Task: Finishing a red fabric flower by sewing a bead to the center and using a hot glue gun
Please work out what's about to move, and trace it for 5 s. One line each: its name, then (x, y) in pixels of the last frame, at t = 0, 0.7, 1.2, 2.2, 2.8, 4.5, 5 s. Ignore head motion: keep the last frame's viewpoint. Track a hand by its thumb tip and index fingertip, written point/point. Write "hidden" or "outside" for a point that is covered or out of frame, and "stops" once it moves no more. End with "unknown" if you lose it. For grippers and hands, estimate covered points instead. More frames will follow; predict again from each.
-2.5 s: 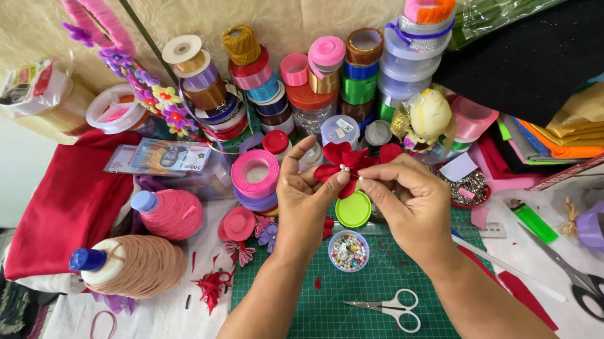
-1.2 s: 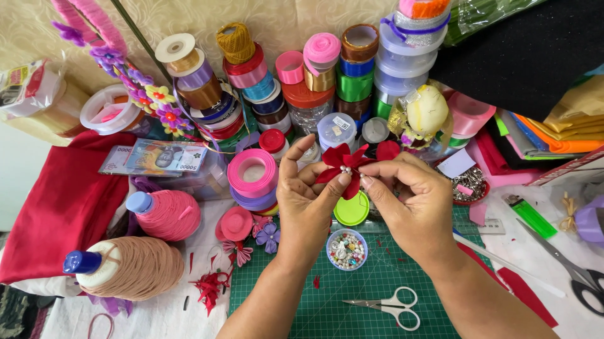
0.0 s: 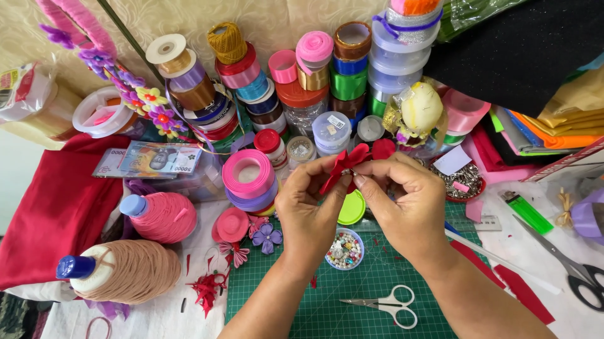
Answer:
red fabric flower: (345, 168) (348, 170) (349, 170) (344, 170) (352, 180) (350, 200) (342, 204)
left hand: (353, 177)/(338, 159) (349, 173)/(344, 164) (349, 173)/(343, 166) (348, 172)/(343, 159) (350, 181)/(348, 170) (343, 204)/(354, 183) (334, 207)/(348, 186)
right hand: (355, 175)/(355, 171) (354, 173)/(359, 173) (355, 172)/(359, 175) (353, 175)/(357, 168) (387, 149)/(367, 143) outside/(595, 176) unknown

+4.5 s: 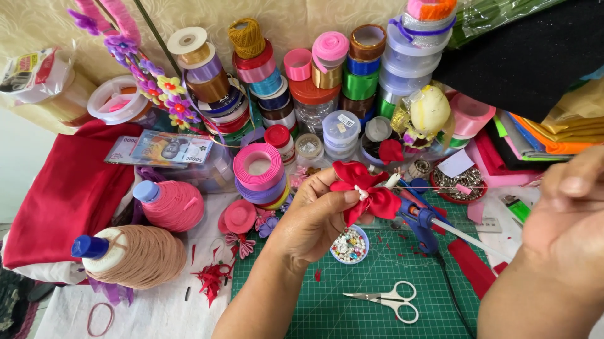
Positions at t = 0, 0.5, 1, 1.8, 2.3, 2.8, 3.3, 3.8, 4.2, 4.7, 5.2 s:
red fabric flower: (364, 192) (355, 196) (373, 203) (383, 188) (374, 180) (377, 185) (377, 180) (363, 177) (323, 159) (327, 169) (343, 204)
left hand: (357, 195)/(368, 176) (349, 198)/(362, 179) (367, 204)/(375, 189) (380, 193)/(366, 161) (381, 191)/(350, 147) (382, 192)/(353, 146) (378, 190)/(345, 140) (366, 183)/(353, 151) (322, 165)/(325, 157) (326, 179)/(329, 149) (348, 211)/(355, 193)

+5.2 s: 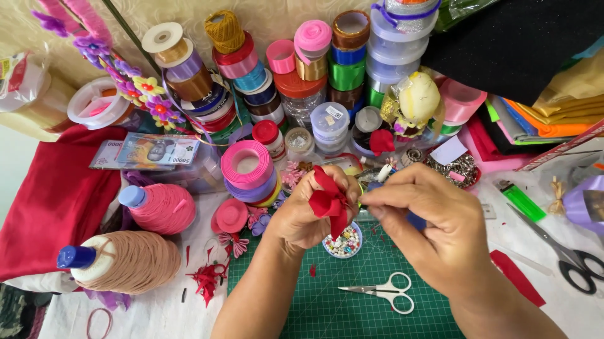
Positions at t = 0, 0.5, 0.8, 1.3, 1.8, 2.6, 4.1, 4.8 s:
red fabric flower: (329, 201) (330, 201) (335, 201) (348, 177) (350, 171) (356, 176) stops
left hand: (333, 207)/(341, 188) (334, 209)/(343, 188) (334, 207)/(346, 187) (347, 182)/(333, 163) (346, 180)/(314, 162) (356, 189)/(352, 166) stops
right hand: (373, 204)/(364, 198) (369, 204)/(357, 193) (372, 199)/(360, 192) (375, 172)/(363, 166) (370, 170)/(363, 163) (371, 176)/(361, 167) (375, 178)/(363, 172) (368, 178)/(361, 176)

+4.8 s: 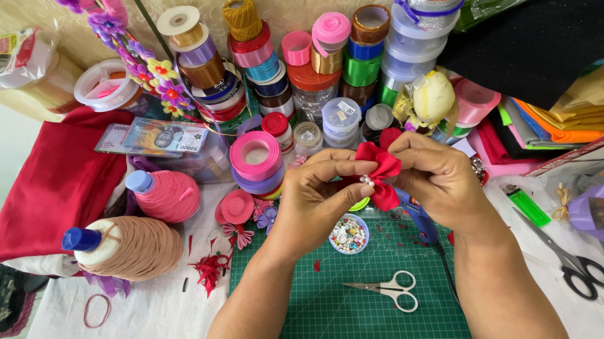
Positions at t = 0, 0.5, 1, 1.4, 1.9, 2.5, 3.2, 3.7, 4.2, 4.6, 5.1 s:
red fabric flower: (374, 175) (373, 174) (367, 172) (367, 168) (364, 163) (360, 165) (361, 168) (361, 168) (361, 171) (360, 172) (352, 177)
left hand: (372, 188)/(372, 164) (370, 188)/(371, 165) (371, 184)/(360, 139) (369, 178)/(347, 123) (364, 174)/(340, 122) (354, 170)/(337, 121) (356, 173)/(341, 125) (356, 174)/(343, 126) (356, 177)/(344, 129) (355, 178)/(347, 130) (349, 180)/(357, 130)
right hand: (383, 175)/(376, 172) (379, 178)/(376, 177) (379, 176)/(373, 169) (384, 172)/(376, 163) (383, 165)/(376, 156) (387, 170)/(374, 161) (393, 173)/(379, 162) (391, 174)/(377, 165) (392, 173)/(376, 169) (390, 174)/(377, 169) (383, 183)/(377, 176)

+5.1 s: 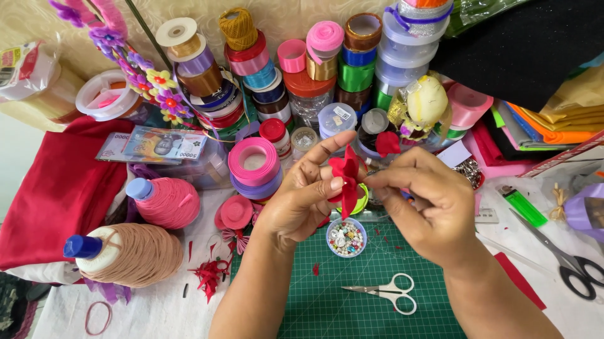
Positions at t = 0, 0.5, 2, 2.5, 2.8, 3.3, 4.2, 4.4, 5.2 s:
red fabric flower: (345, 181) (341, 186) (359, 176) (361, 176) (361, 176) (361, 178) (337, 154) (317, 144) (321, 142)
sewing needle with thread: (365, 179) (359, 191) hidden hidden hidden hidden hidden hidden hidden
left hand: (342, 183)/(350, 135) (335, 191)/(355, 136) (350, 181)/(339, 133) (352, 181)/(338, 132) (353, 181)/(341, 135) (354, 181)/(341, 136) (335, 161)/(314, 124) (314, 149)/(297, 120) (315, 149)/(298, 119)
right hand: (375, 185)/(369, 179) (383, 196)/(368, 187) (379, 178)/(374, 172) (380, 178)/(375, 173) (377, 178)/(371, 173) (374, 178)/(375, 170) (381, 159)/(373, 143) (362, 213)/(358, 213) (362, 227)/(353, 236)

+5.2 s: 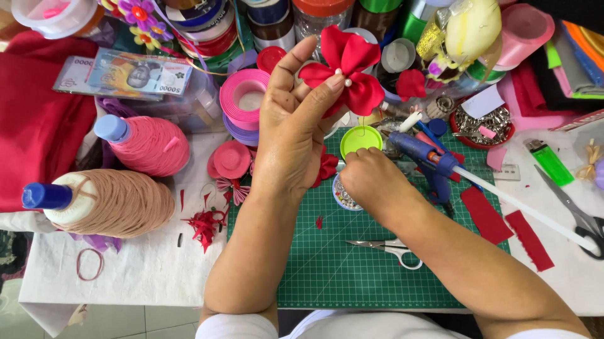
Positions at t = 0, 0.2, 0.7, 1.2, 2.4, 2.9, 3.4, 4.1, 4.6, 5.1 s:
red fabric flower: (343, 73) (344, 73) (343, 73) (343, 73) (378, 96) (376, 98) (379, 102) (389, 101) stops
white pearl bead: hidden hidden hidden hidden (403, 118) (400, 117) (406, 114) (399, 108) (402, 110) (403, 104)
left hand: (337, 80)/(314, 41) (338, 82)/(315, 43) (338, 82)/(313, 41) (340, 82)/(302, 37) (380, 102)/(329, 53) (384, 103)/(336, 57) (386, 110)/(344, 64) (389, 108)/(352, 56) (392, 113)/(358, 58) (385, 108)/(353, 59)
right hand: (370, 179)/(360, 188) (364, 178)/(355, 184) (358, 181)/(353, 188) (349, 182)/(352, 179) (397, 118)/(407, 111) (393, 119)/(404, 110) (402, 112)/(409, 105) (405, 102)/(404, 102) (412, 103)/(414, 104) (420, 98)/(420, 100)

